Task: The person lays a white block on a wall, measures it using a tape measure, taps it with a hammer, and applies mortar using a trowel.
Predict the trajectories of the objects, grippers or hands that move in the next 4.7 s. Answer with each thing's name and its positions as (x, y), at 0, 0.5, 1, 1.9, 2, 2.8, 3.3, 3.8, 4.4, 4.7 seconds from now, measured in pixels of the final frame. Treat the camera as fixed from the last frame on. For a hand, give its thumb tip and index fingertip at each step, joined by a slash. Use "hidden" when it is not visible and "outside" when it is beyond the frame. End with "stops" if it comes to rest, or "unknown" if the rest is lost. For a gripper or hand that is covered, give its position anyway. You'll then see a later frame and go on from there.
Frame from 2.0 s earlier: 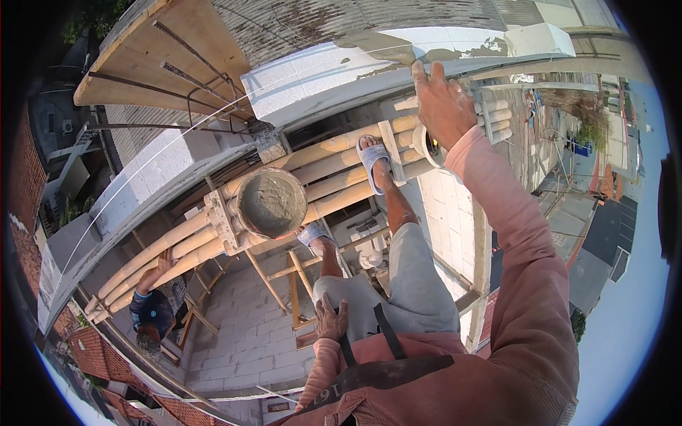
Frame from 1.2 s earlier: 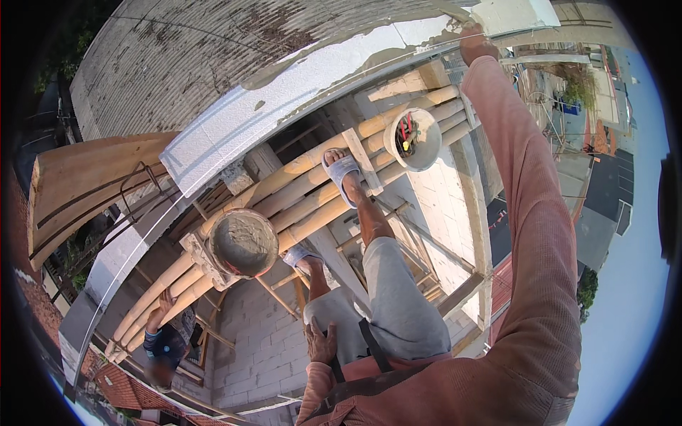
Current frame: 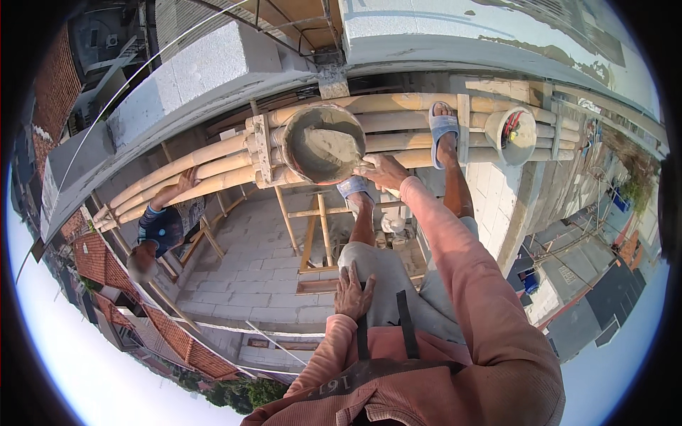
mortar trowel with wooden handle: (341, 150) (570, 134) (618, 84) (584, 77) (573, 79) (597, 97) (422, 147) (345, 148) (345, 146) (494, 111)
left hand: (375, 278)/(351, 261) (376, 268)/(354, 250) (386, 265)/(360, 247) (366, 271)/(343, 253) (365, 271)/(342, 252) (374, 268)/(350, 249) (377, 271)/(355, 253) (379, 277)/(355, 264) (377, 275)/(354, 258) (376, 267)/(354, 250)
right hand: (358, 172)/(363, 166) (580, 187)/(565, 172) (618, 111)/(618, 106) (554, 85)/(571, 87) (542, 91)/(560, 92) (590, 119)/(579, 103) (447, 185)/(447, 170) (363, 162)/(362, 152) (394, 166)/(394, 152) (519, 159)/(526, 144)

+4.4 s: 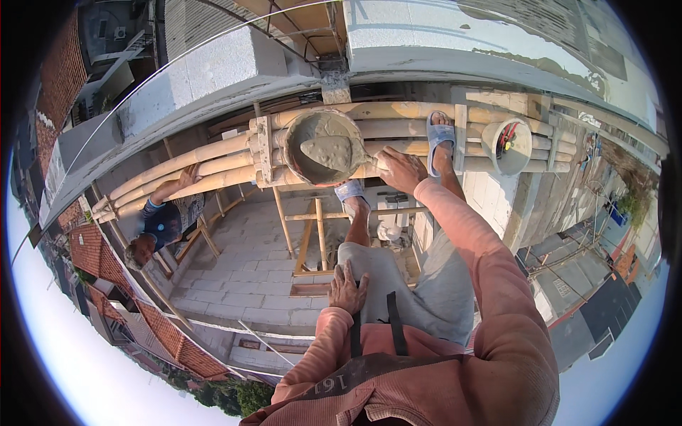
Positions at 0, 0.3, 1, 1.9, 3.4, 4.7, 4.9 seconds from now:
mortar trowel with wooden handle: (337, 152) (476, 117) (634, 121) (532, 164) (342, 160) stops
left hand: (368, 276)/(346, 261) (367, 269)/(346, 253) (369, 266)/(350, 245) (368, 265)/(345, 250) (385, 276)/(354, 268) (377, 263)/(342, 254) (379, 264)/(343, 255)
right hand: (383, 171)/(384, 158) (502, 162)/(509, 148) (641, 147)/(635, 144) (543, 199)/(547, 186) (461, 216)/(481, 185) (451, 219)/(471, 198) (453, 215)/(473, 194)

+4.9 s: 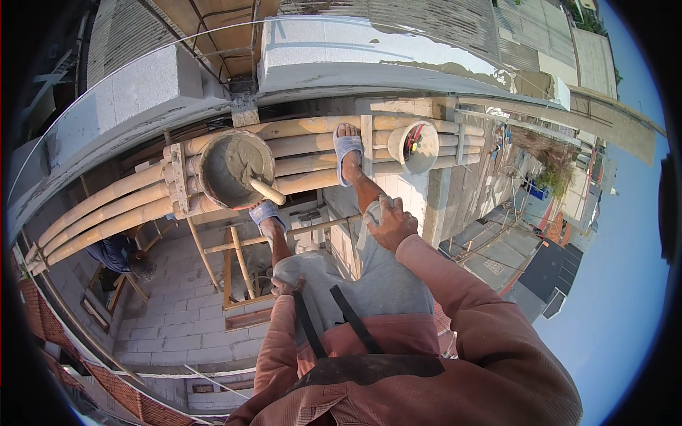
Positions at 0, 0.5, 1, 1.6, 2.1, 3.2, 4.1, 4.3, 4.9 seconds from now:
white concrete block: hidden hidden hidden hidden hidden (145, 294) (145, 294) (145, 294) (151, 271)
left hand: (304, 279)/(268, 277) (312, 276)/(279, 278) (317, 271)/(289, 277) (311, 271)/(288, 277) (314, 269)/(292, 276) (310, 269)/(286, 276) (193, 292)/(202, 272) (172, 278)/(180, 257) (153, 276)/(143, 253)
right hand: (370, 219)/(386, 197) (373, 210)/(392, 189) (377, 202)/(392, 180) (387, 192)/(400, 170) (383, 190)/(397, 169) (375, 194)/(382, 174) (175, 280)/(160, 244) (148, 268)/(130, 232) (153, 266)/(140, 227)

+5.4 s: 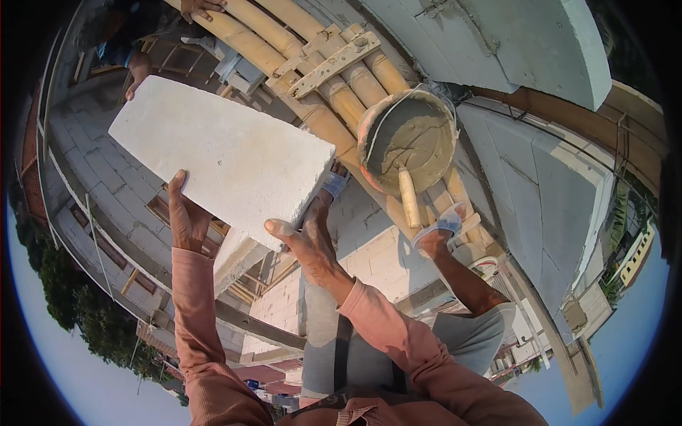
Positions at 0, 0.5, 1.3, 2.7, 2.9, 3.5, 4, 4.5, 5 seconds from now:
white concrete block: (226, 154) (293, 325) (296, 277) (590, 313) (592, 308) (588, 305) (585, 297) (585, 294) (584, 288)
left hand: (185, 170)/(202, 162) (214, 304)/(227, 275) outside/(62, 278) (578, 325)/(608, 291) (583, 320)/(609, 294) (588, 318)/(606, 308) (586, 310)/(603, 307) stops
right hand: (276, 226)/(299, 195) outside/(309, 389) (310, 277)/(269, 228) (547, 315)/(546, 294) (557, 306)/(557, 287) (564, 299)/(558, 277) (561, 293)/(560, 275) (567, 290)/(570, 279) (572, 293)/(574, 280)

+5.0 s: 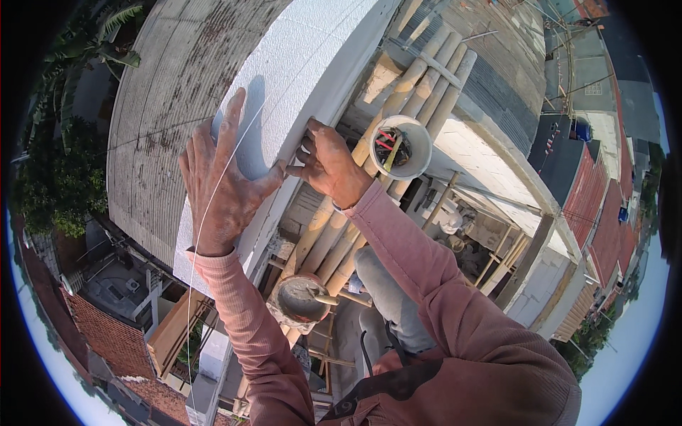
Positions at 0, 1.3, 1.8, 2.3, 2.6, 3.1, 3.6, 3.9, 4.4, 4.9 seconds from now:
white concrete block: (286, 91) (267, 153) (232, 208) (232, 208) (232, 208) (269, 112) (272, 117) (269, 113) (271, 111) (258, 137)
claw hammer with yellow handle: (393, 152) (393, 152) (393, 152) (407, 151) (414, 145) (439, 104) (395, 73) (510, 6) outside (364, 14)
left hand: (277, 169)/(242, 97) (254, 322)/(245, 307) (359, 360)/(357, 355) (280, 343)/(256, 337) (258, 304)/(200, 303) (227, 259)/(177, 260) (240, 255)/(176, 259) (239, 254)/(177, 256) (249, 250)/(181, 249) (253, 250)/(181, 247)
right hand: (309, 115)/(295, 118) (391, 1)/(393, 3) (372, 196)/(377, 193) (395, 145)/(396, 147) (412, 153)/(411, 160) (435, 116)/(416, 124) (397, 89)/(376, 103) (491, 56)/(475, 60) (424, 43)/(436, 44) (397, 59)/(412, 59)

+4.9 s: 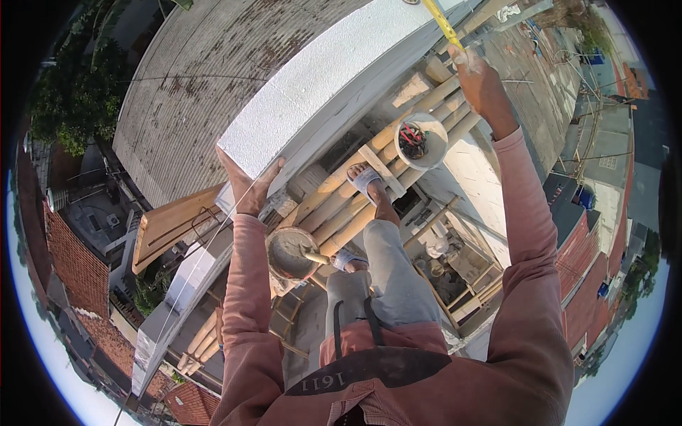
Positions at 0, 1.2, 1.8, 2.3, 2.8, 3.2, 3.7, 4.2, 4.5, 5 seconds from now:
white concrete block: (325, 77) (335, 79) (335, 79) (347, 72) (340, 74) (347, 66) (362, 60) (360, 66) stops
claw hammer with yellow handle: (439, 18) (269, 64) (386, 1) outside outside (477, 144) (395, 219) (399, 211) (404, 202) (442, 171)
left hand: (286, 164)/(215, 144) (294, 161)/(271, 141) (292, 167)/(275, 149) (289, 166)/(275, 155) (288, 164)/(272, 153) (295, 167)/(259, 142) (305, 166)/(243, 142) (301, 165)/(259, 145) (296, 169)/(270, 150) (295, 166)/(271, 147)
right hand: (452, 50)/(459, 58) (305, 26)/(318, 19) outside (481, 9)/(485, 1) (485, 20)/(488, 36) (458, 182)/(458, 202) (403, 249)/(402, 267) (405, 237)/(406, 256) (410, 232)/(408, 249) (451, 207)/(444, 213)

